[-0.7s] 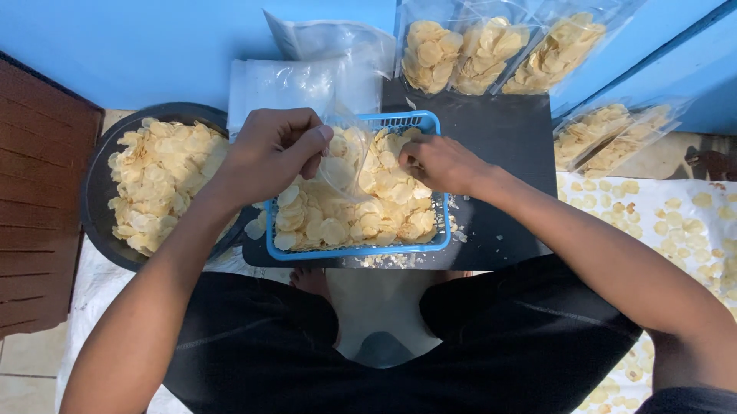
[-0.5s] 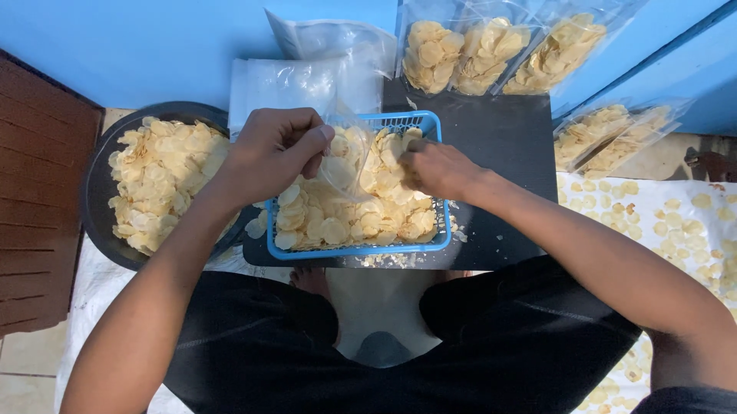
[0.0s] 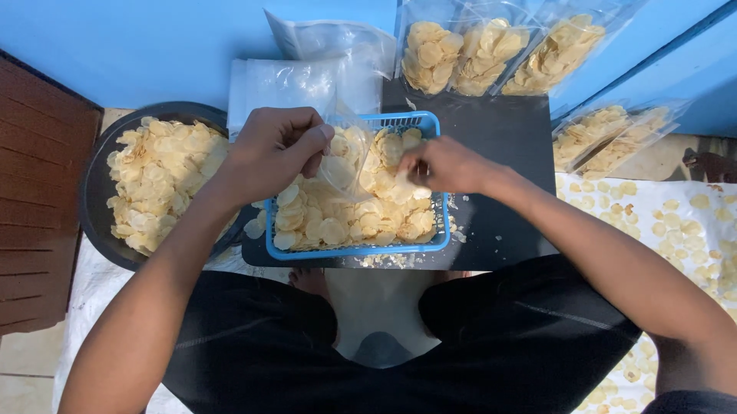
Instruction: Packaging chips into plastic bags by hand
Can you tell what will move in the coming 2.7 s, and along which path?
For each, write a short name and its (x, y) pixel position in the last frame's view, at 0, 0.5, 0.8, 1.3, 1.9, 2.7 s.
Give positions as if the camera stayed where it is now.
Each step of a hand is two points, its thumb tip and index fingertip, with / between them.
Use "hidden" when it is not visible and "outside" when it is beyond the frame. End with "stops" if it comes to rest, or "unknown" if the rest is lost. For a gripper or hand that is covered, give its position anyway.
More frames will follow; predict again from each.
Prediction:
left hand: (322, 121)/(330, 155) (326, 125)/(332, 161) (326, 126)/(327, 165) (321, 124)/(322, 163) (315, 124)/(317, 163) (327, 130)/(313, 168)
right hand: (407, 178)/(399, 175) (402, 181)/(405, 180) (397, 118)/(400, 85) (399, 119)/(389, 105) (396, 157)/(389, 156) (399, 130)/(388, 109)

